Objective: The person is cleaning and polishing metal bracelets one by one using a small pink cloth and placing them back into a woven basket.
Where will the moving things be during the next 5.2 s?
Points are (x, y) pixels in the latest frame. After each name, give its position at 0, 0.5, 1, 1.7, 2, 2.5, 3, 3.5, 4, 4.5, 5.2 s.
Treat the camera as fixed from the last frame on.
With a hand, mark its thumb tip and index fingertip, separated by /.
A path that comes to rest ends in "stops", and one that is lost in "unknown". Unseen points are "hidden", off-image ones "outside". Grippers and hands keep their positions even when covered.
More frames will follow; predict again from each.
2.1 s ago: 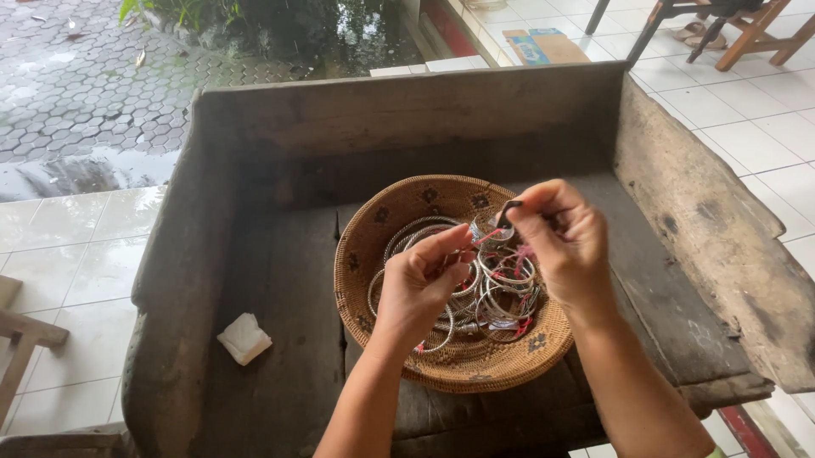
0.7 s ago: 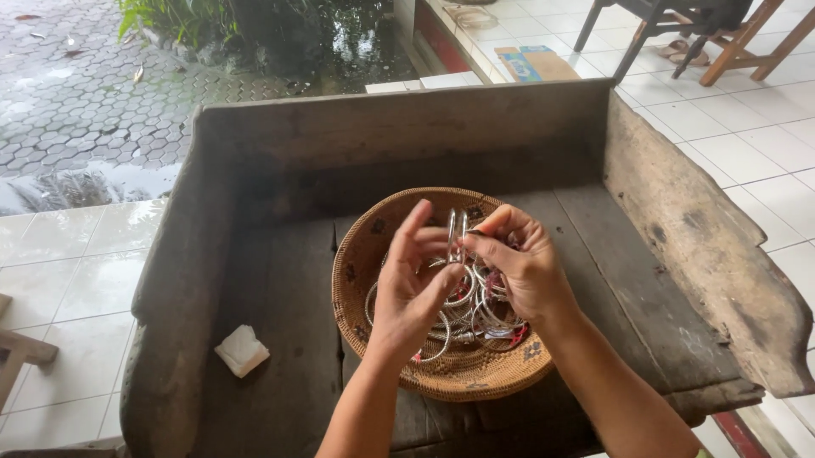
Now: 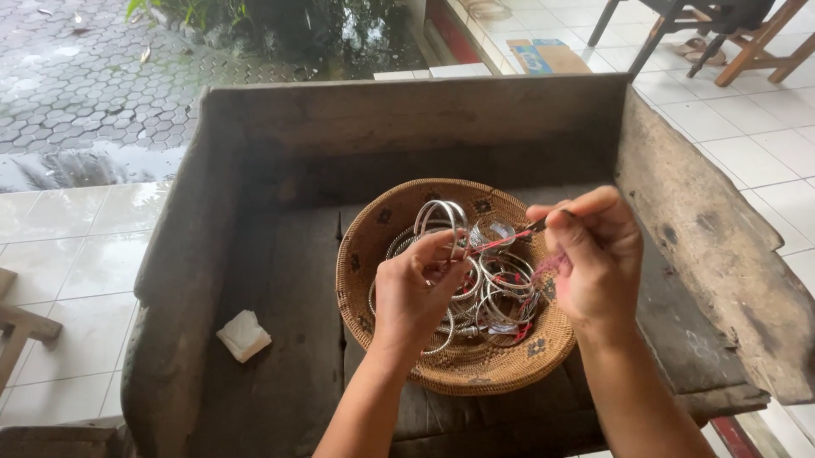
small pink cloth: (548, 254) (526, 247) (508, 240) (497, 220) (476, 242) (492, 233) (484, 231) (498, 228) (484, 233) (476, 231) (479, 238)
pair of smooth silver bangles: (441, 228) (410, 218) (428, 219) (477, 236) (448, 220) (456, 218) (461, 221) (471, 235) (459, 221) (448, 214) (458, 217)
left hand: (470, 267)/(461, 230) (439, 239)/(433, 227) (451, 245)/(446, 243) (500, 274)/(496, 271) (470, 261)/(469, 253) (473, 258)/(473, 262) (486, 284)/(479, 257) (478, 281)/(484, 283) (469, 273)/(478, 267) (453, 259)/(462, 256) (467, 268)/(474, 261)
right hand: (554, 212)/(567, 215) (515, 297)/(521, 286) (518, 241)/(502, 209) (509, 218)/(517, 210) (479, 255)/(484, 249) (498, 234)/(504, 225) (482, 233)/(491, 238) (507, 223)/(507, 217) (487, 239)/(490, 238) (479, 229)/(483, 223) (507, 223)/(507, 218)

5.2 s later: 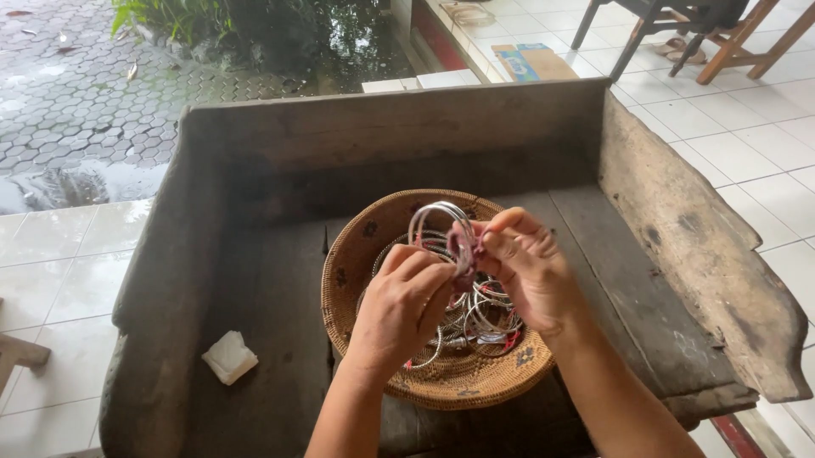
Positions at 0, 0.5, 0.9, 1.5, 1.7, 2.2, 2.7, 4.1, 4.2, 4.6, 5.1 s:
small pink cloth: (463, 252) (459, 249) (455, 270) (444, 248) (443, 252) (447, 241) (468, 243) (447, 273) (446, 271) (442, 268) (437, 269)
pair of smooth silver bangles: (442, 233) (442, 241) (428, 229) (454, 242) (451, 242) (443, 236) (455, 239) (431, 249) (439, 252) (432, 255) (414, 263)
left hand: (452, 284)/(459, 277) (453, 278)/(449, 280) (444, 269)/(442, 269) (463, 285)/(451, 279) (463, 280)/(454, 279) (452, 271)/(446, 275) (468, 284)/(466, 281) (430, 263)/(427, 221) (449, 271)/(440, 226) (436, 273)/(433, 228) (393, 253)/(402, 216)
right hand: (490, 236)/(491, 231) (466, 239)/(469, 233) (458, 272)/(459, 253) (458, 256)/(457, 242) (468, 253)/(468, 242) (478, 235)/(468, 223) (489, 238)/(494, 221) (459, 278)/(464, 265) (461, 273)/(472, 262) (447, 280)/(459, 272) (436, 286)/(448, 283)

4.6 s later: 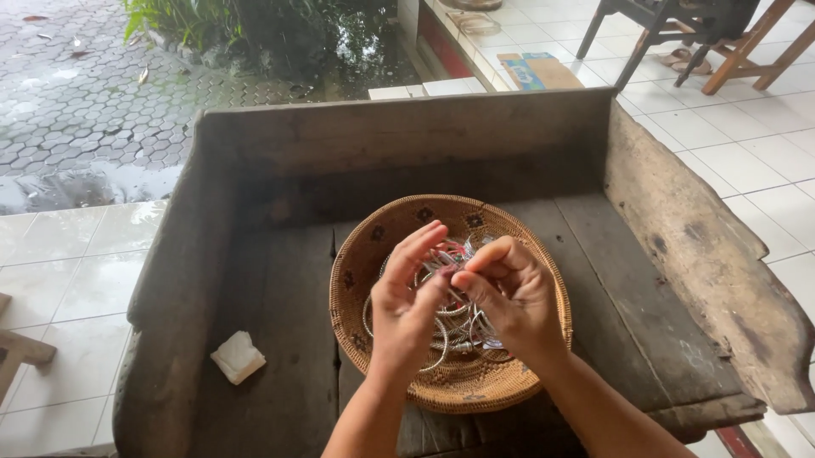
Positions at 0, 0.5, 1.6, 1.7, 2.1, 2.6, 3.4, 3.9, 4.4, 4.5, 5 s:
small pink cloth: (451, 271) (446, 272) (519, 214) (511, 214) (476, 232) (468, 238) (470, 227) (462, 239) (489, 231) (496, 229) (469, 253)
pair of smooth silver bangles: (442, 258) (422, 266) (467, 258) (460, 252) (458, 261) (475, 257) (481, 262) (481, 261) (492, 264) (483, 273) (465, 260)
left hand: (445, 276)/(443, 232) (402, 256)/(411, 220) (461, 281)/(459, 280) (460, 278)/(459, 275) (451, 279)/(458, 276) (472, 287)/(471, 284) (470, 291)/(467, 291) (477, 298)/(479, 294) (490, 304)/(491, 286) (488, 304)/(485, 299) (468, 290)/(476, 287)
right hand: (457, 283)/(468, 275) (445, 289)/(456, 287) (545, 203)/(536, 197) (540, 212)/(535, 201) (468, 284)/(446, 273) (486, 243)/(495, 239) (497, 253)/(510, 259) (485, 240)/(506, 232) (501, 237)/(515, 232) (499, 247)/(505, 251) (482, 241)/(491, 237)

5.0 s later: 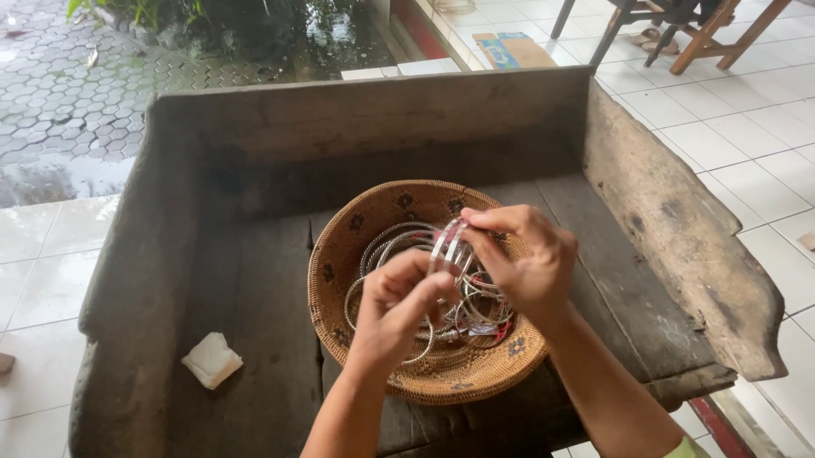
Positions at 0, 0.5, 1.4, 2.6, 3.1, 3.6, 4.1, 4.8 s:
small pink cloth: (451, 242) (496, 199) (516, 193) hidden (502, 212) (506, 200) (507, 211) (477, 195)
pair of smooth silver bangles: (447, 249) (442, 240) (456, 216) hidden hidden hidden hidden hidden
twisted silver bangle: hidden hidden hidden hidden hidden (423, 254) (384, 243) (389, 254)
silver bangle with white tag: hidden hidden hidden hidden (456, 222) (472, 191) (473, 203) (445, 187)
left hand: (451, 281)/(459, 277) (429, 259)/(441, 254) (419, 205)/(422, 179) (431, 210)/(431, 201) (430, 249)/(436, 223) (428, 269)/(421, 219) (387, 252)/(389, 242) (419, 280)/(406, 269)
right hand: (464, 229)/(473, 224) (539, 191)/(545, 179) (540, 178)/(521, 160) (442, 257)/(440, 257) (473, 210)/(476, 205) (496, 170)/(503, 170) (488, 186)/(492, 185) (470, 159)/(476, 166)

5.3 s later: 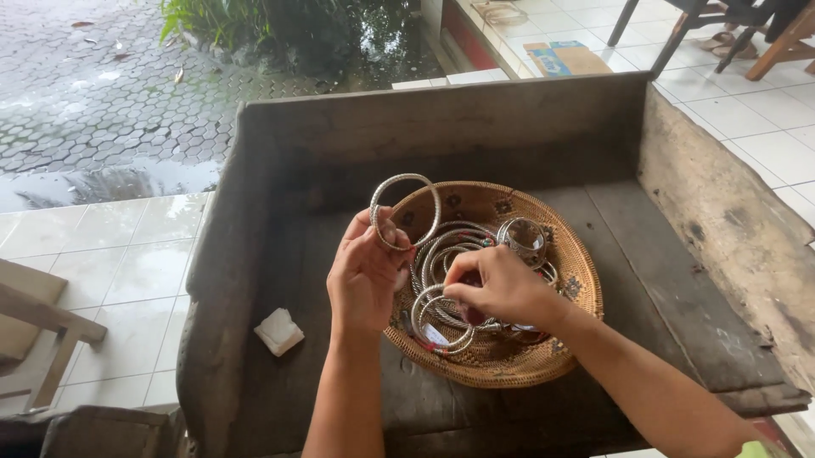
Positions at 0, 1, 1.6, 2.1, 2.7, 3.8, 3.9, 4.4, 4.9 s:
small pink cloth: (470, 303) (511, 205) (492, 220) (488, 218) (523, 235) (489, 227) (505, 215) (495, 222) (496, 222)
twisted silver bangle: (405, 211) (489, 226) (492, 211) (483, 209) (504, 231) (506, 215) (508, 214) (497, 208) (495, 211)
left hand: (369, 231)/(387, 209) (515, 255)/(510, 255) (515, 250)/(518, 233) (505, 249)/(495, 259) (456, 224)/(484, 224) (494, 250)/(504, 240) (509, 255)/(510, 251) (501, 247)/(503, 250) (502, 255)/(499, 252)
right hand: (444, 292)/(445, 294) (514, 231)/(520, 228) (516, 230)/(521, 218) (510, 226)/(518, 221) (541, 223)/(541, 219) (504, 239)/(511, 227) (522, 224)/(527, 217) (513, 228)/(520, 222) (517, 227)/(523, 232)

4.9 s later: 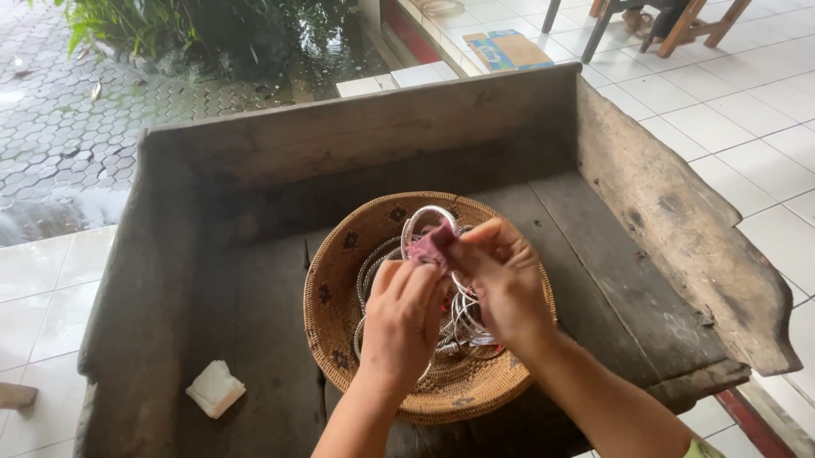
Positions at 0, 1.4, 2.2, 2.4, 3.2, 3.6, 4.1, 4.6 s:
small pink cloth: (433, 247) (438, 244) (434, 247) (430, 244) (425, 243) (442, 246) (442, 256) (429, 277)
twisted silver bangle: (430, 235) (446, 267) (448, 254) (445, 280) (441, 281) (394, 241) (422, 263) (388, 247)
left hand: (444, 282)/(441, 277) (422, 274)/(440, 280) (439, 284)/(455, 289) (435, 280)/(453, 287) (433, 275)/(450, 284) (366, 261)/(390, 263) (438, 279)/(437, 282) (389, 260)/(395, 269)
right hand: (455, 250)/(462, 255) (464, 235)/(444, 229) (451, 240)/(450, 223) (449, 253)/(425, 248) (451, 246)/(438, 226) (460, 238)/(451, 231) (455, 242)/(451, 250) (432, 282)/(424, 268)

